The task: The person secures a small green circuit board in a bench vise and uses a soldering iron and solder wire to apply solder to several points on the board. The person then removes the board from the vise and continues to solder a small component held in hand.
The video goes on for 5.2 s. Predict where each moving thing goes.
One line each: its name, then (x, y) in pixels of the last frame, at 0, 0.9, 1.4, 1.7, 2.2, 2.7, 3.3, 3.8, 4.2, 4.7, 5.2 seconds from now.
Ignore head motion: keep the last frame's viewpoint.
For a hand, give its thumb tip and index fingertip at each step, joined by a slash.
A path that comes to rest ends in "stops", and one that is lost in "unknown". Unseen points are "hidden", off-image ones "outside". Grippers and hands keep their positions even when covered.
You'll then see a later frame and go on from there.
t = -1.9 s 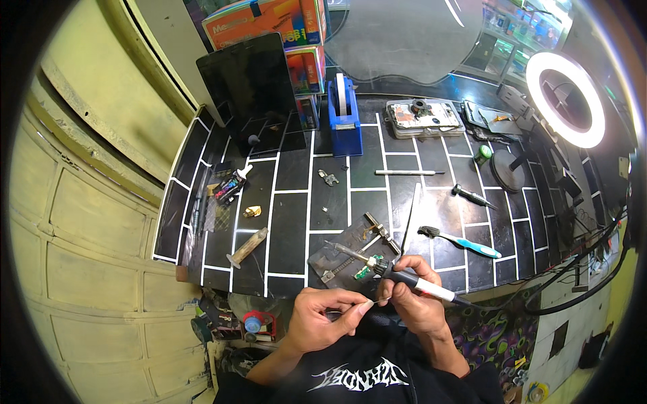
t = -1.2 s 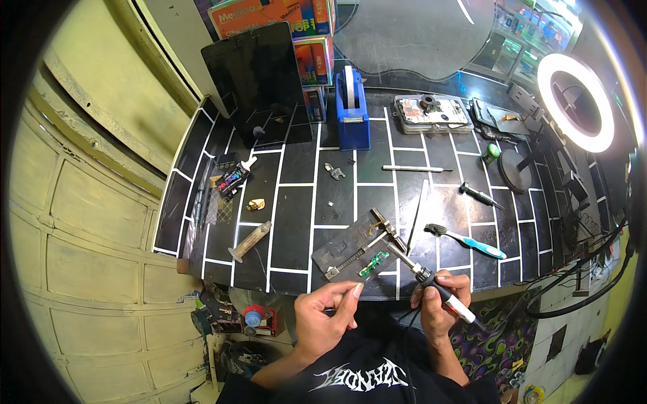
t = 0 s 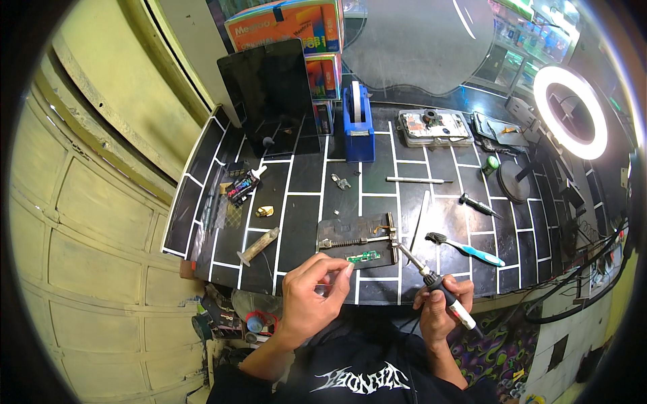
soldering iron: (438, 286) (421, 299) (423, 298) (424, 298) (425, 297) (423, 300) (417, 300) stops
left hand: (348, 270)/(346, 266) (365, 266)/(363, 259) (365, 267)/(364, 260) (366, 268)/(364, 260) (366, 268)/(365, 260) (355, 267)/(355, 261) (355, 269)/(353, 267) stops
right hand: (433, 293)/(446, 285) (414, 299)/(432, 294) (416, 299)/(433, 296) (417, 300)/(435, 296) (425, 297)/(437, 296) (418, 292)/(428, 296) (404, 290)/(419, 296) stops

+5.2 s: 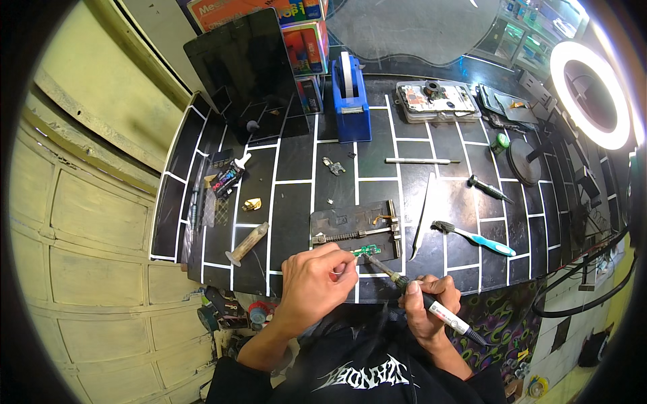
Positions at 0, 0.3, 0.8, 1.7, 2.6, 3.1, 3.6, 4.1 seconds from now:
soldering iron: (420, 296) (420, 296) (421, 295) (420, 296) (433, 294) (440, 295) (424, 299) (414, 301)
beige flux syringe: (248, 243) (248, 243) (248, 243) (248, 243) (228, 245) (230, 213) stops
left hand: (353, 265)/(349, 263) (354, 264)/(350, 263) (354, 264)/(350, 262) (352, 263)/(349, 261) (297, 218)/(290, 217) (317, 238)/(307, 220) (358, 287)/(356, 265) (359, 287)/(357, 263)
right hand: (407, 284)/(422, 293) (407, 284)/(423, 293) (408, 284)/(423, 292) (406, 284)/(423, 292) (430, 282)/(439, 289) (437, 290)/(447, 290) (408, 300)/(432, 295) (398, 299)/(418, 298)

